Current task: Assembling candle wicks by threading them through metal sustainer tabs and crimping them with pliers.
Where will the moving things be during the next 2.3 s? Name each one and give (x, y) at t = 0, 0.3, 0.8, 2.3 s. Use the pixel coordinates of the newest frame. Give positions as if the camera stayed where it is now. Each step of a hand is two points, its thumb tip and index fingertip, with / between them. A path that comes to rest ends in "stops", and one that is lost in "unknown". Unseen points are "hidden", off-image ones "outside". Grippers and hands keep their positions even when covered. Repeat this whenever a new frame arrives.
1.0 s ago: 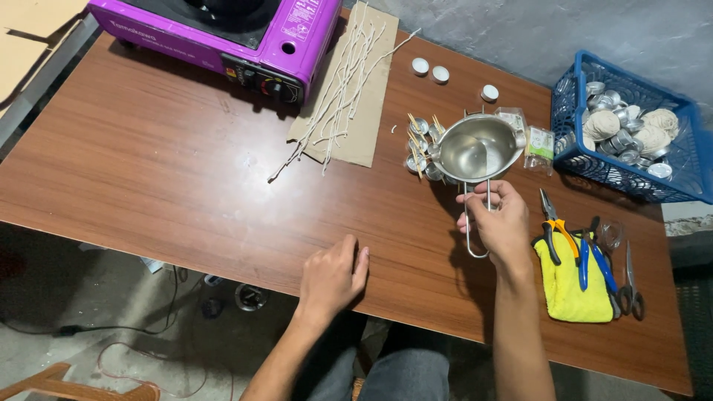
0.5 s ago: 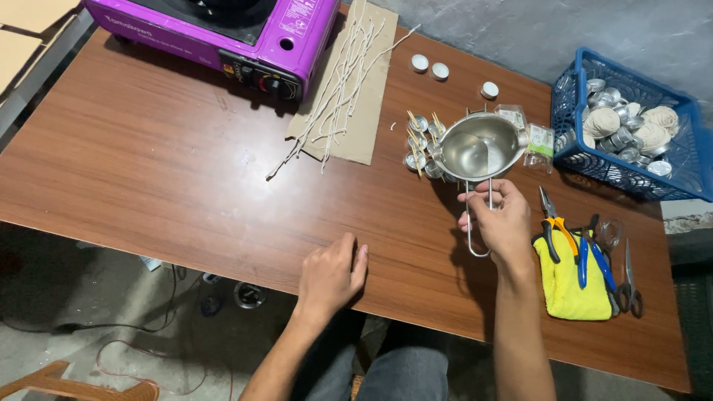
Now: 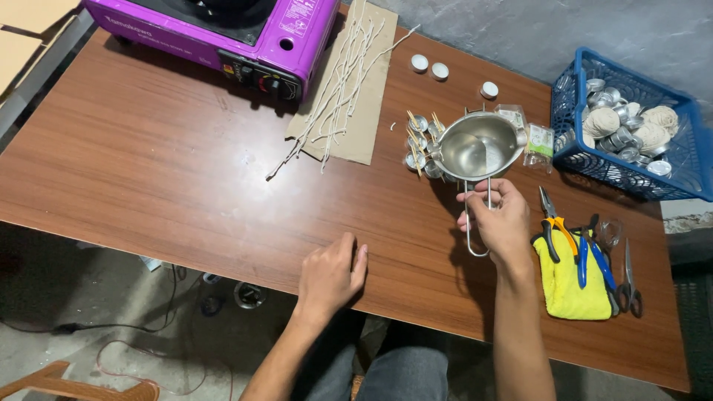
stainless steel pouring pot with wire handle: (478, 148) (479, 151) (496, 159) (493, 160)
right hand: (468, 196)/(476, 190) (470, 197)/(477, 189) (484, 205)/(493, 199) (481, 206)/(488, 200)

